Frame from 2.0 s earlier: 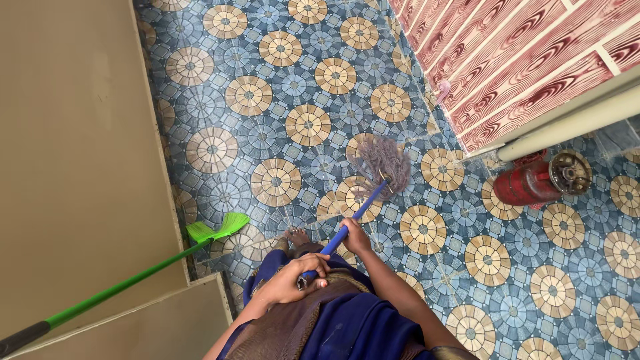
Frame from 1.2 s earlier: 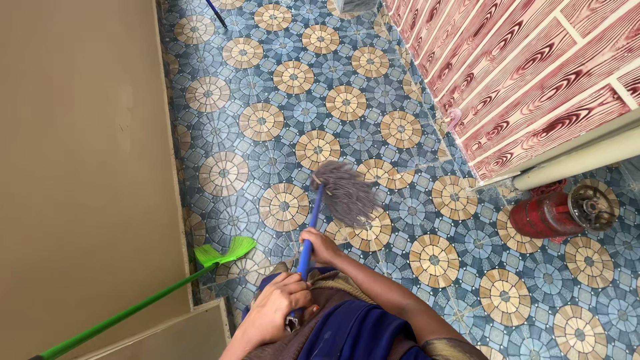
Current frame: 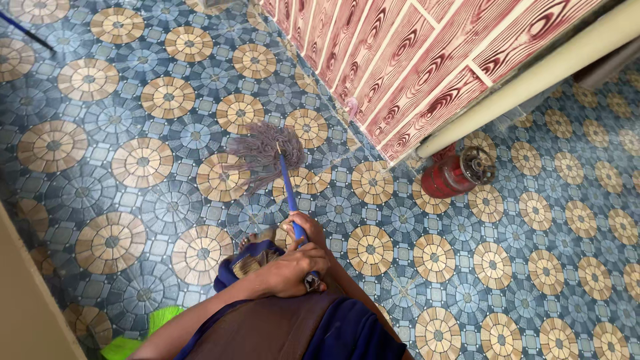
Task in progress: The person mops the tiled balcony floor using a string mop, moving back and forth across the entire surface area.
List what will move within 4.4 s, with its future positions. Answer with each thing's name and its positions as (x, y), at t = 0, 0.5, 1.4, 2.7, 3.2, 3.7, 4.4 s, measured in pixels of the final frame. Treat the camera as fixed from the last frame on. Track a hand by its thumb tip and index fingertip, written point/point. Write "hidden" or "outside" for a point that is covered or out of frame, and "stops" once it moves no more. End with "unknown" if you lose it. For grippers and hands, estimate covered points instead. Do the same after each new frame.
string mop with blue handle and grey head: (286, 178) (356, 187) (347, 177) (210, 105) (275, 84) (223, 80) (78, 137)
left hand: (324, 291)/(321, 277) (338, 276)/(333, 263) (292, 198)/(295, 193) (264, 142)/(253, 144) (268, 135)/(263, 131) (238, 125)/(233, 125) (156, 125)/(148, 130)
right hand: (285, 226)/(293, 215) (328, 225)/(334, 221) (321, 198)/(322, 189) (231, 145)/(231, 146) (276, 131)/(276, 126) (231, 121)/(230, 119) (156, 167)/(144, 170)

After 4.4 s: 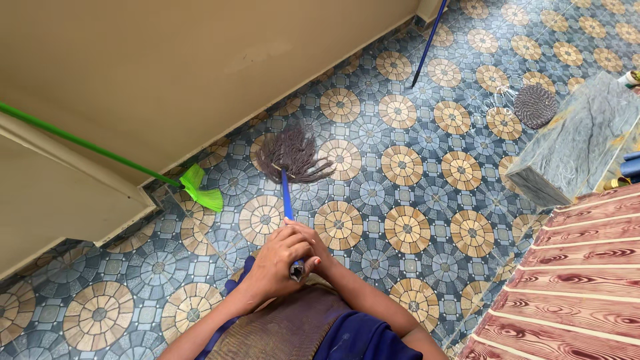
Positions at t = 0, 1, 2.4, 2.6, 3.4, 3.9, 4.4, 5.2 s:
string mop with blue handle and grey head: (286, 190) (339, 152) (248, 171) (280, 168) (418, 226) (445, 155) (411, 75) (443, 39)
left hand: (315, 262)/(308, 256) (323, 216)/(325, 209) (254, 230)/(254, 222) (271, 222)/(262, 215) (372, 210)/(370, 208) (392, 182)/(392, 178) (428, 126)/(431, 120) (442, 82)/(439, 69)
right hand: (286, 246)/(280, 235) (314, 202)/(318, 202) (246, 210)/(248, 199) (268, 201)/(272, 202) (371, 206)/(372, 212) (390, 172)/(394, 167) (412, 117)/(407, 111) (428, 91)/(426, 73)

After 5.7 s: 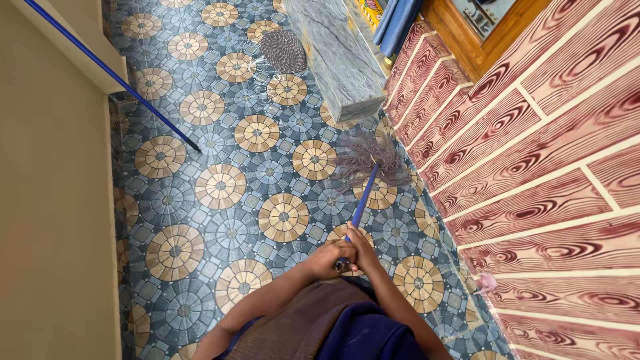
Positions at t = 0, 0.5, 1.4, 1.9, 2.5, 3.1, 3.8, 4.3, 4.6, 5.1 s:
string mop with blue handle and grey head: (367, 191) (361, 179) (221, 244) (217, 234) (216, 218) (230, 220) (270, 246) (295, 192) (320, 212) (240, 242)
left hand: (357, 271)/(351, 263) (367, 256)/(358, 253) (288, 225)/(277, 239) (208, 223)/(205, 247) (254, 247)/(246, 262) (293, 257)/(281, 268) (281, 319)/(266, 331) (294, 265)/(284, 273) (290, 278)/(279, 290) (306, 276)/(298, 289)
right hand: (346, 237)/(345, 223) (344, 232)/(340, 226) (356, 224)/(346, 206) (431, 236)/(417, 196) (453, 254)/(415, 189) (396, 258)/(343, 198) (258, 293)/(262, 285) (279, 240)/(286, 238) (282, 253)/(291, 250) (255, 278)/(257, 269)

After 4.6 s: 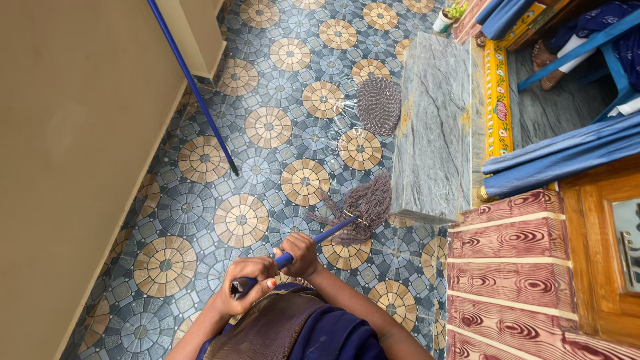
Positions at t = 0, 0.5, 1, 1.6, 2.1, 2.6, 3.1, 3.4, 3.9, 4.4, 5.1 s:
string mop with blue handle and grey head: (332, 231) (245, 221) (228, 205) (289, 165) (297, 209) (233, 204) (241, 183) (332, 167) (397, 228) (420, 231) (420, 234)
left hand: (275, 282)/(259, 288) (290, 287)/(276, 295) (327, 239)/(314, 238) (299, 243)/(286, 242) (236, 223)/(231, 231) (223, 258)/(206, 262) (264, 262)/(269, 253) (303, 285)/(313, 272) (315, 345)/(318, 312) (357, 298)/(343, 268) (340, 303)/(331, 284)
right hand: (277, 249)/(286, 251) (241, 259)/(247, 252) (262, 233)/(264, 219) (281, 211)/(285, 206) (255, 231)/(261, 225) (208, 245)/(210, 232) (237, 214)/(245, 204) (309, 199)/(315, 199) (360, 241)/(366, 246) (374, 231)/(378, 235) (354, 234)/(363, 244)

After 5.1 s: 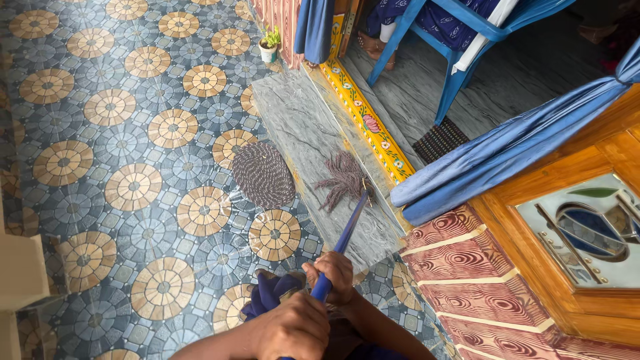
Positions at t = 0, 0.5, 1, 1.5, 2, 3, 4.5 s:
string mop with blue handle and grey head: (350, 226) (339, 230) (355, 305) (348, 278) (352, 214) (337, 241) (323, 214)
left hand: outside/(296, 351) (288, 351)/(284, 348) outside outside outside/(355, 345) outside (342, 349)/(339, 334)
right hand: (303, 263)/(316, 266) (310, 258)/(313, 250) (327, 321)/(320, 305) (334, 298)/(329, 282) (347, 231)/(343, 216) (327, 258)/(327, 245) (320, 252)/(320, 243)

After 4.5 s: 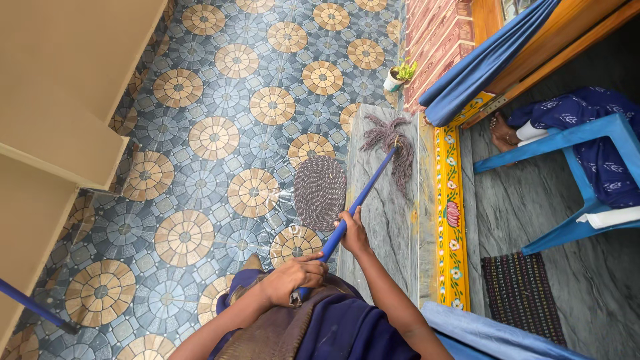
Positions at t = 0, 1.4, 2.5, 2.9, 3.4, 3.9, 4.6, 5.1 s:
string mop with blue handle and grey head: (366, 190) (292, 279) (213, 249) (157, 266) (177, 161) (263, 173) (209, 175) (328, 182)
left hand: (313, 300)/(317, 288) outside (282, 351)/outside (212, 320)/(195, 338) (187, 241)/(182, 242) (173, 205)/(167, 214) (264, 251)/(239, 234) (280, 240)/(276, 232)
right hand: (335, 222)/(340, 215) (268, 320)/(270, 311) (234, 289)/(232, 274) (198, 315)/(197, 295) (195, 206)/(189, 200) (242, 212)/(240, 204) (218, 225)/(217, 219) (300, 212)/(306, 210)

